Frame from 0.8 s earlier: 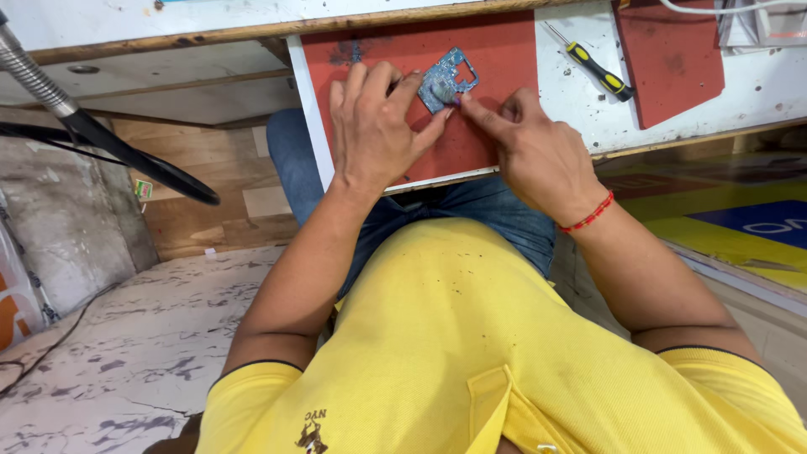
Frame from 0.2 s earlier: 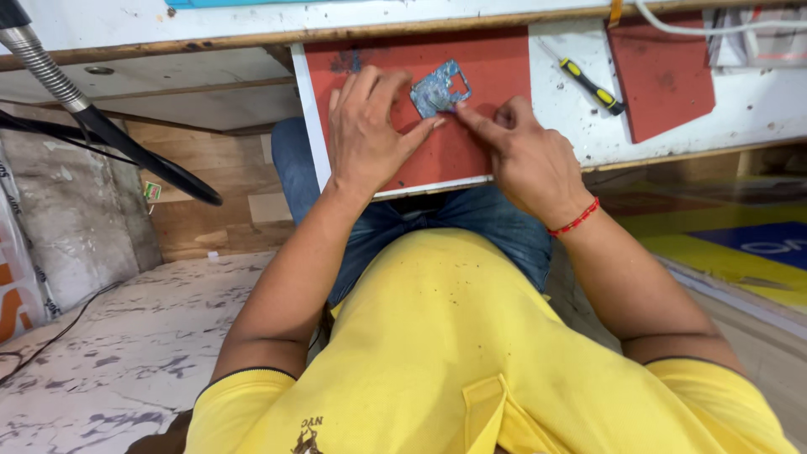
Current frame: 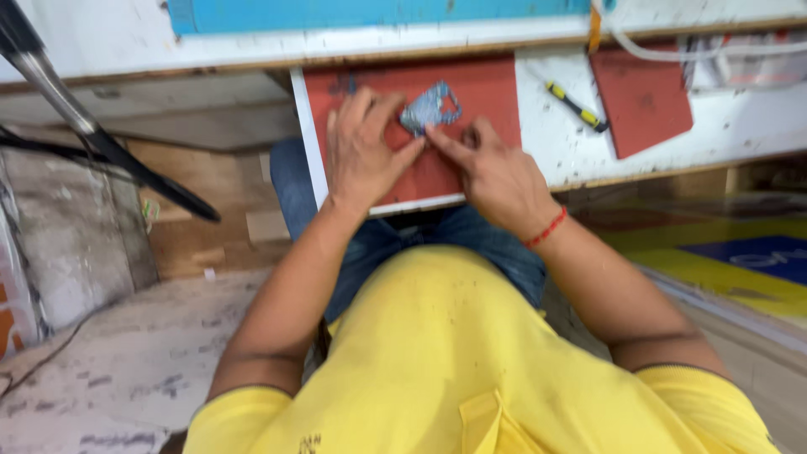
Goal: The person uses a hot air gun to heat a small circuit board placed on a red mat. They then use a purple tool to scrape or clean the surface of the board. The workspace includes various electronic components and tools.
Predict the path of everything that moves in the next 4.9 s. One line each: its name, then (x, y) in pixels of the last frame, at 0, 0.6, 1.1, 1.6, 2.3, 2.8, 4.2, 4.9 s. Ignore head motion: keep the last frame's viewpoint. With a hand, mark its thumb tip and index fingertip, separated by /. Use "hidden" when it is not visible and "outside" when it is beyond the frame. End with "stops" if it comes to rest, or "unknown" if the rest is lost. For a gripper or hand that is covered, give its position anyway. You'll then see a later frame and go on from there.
purple cleaning brush: (422, 126) (444, 94) (431, 100) (436, 99) (441, 104) (436, 115) (433, 109) (420, 135)
left hand: (428, 141)/(406, 96) (430, 141)/(402, 116) (427, 137)/(399, 104) (429, 141)/(401, 105) (427, 138)/(403, 116) (426, 138)/(402, 115) (420, 145)/(397, 109) (417, 146)/(394, 101)
right hand: (476, 157)/(435, 122) (475, 146)/(448, 104) (467, 148)/(437, 111) (482, 147)/(448, 113) (477, 148)/(445, 113) (482, 159)/(449, 123) (482, 159)/(442, 125) (469, 167)/(427, 133)

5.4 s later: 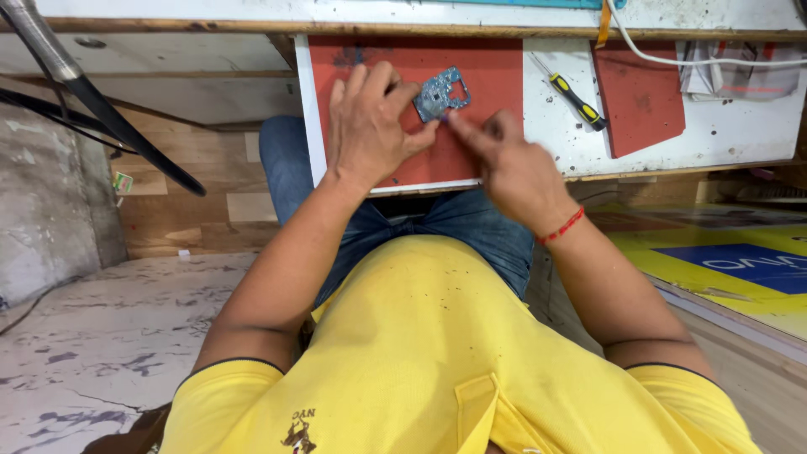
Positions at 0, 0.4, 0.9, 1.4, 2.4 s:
purple cleaning brush: (444, 115) (456, 86) (451, 94) (453, 103) (444, 111)

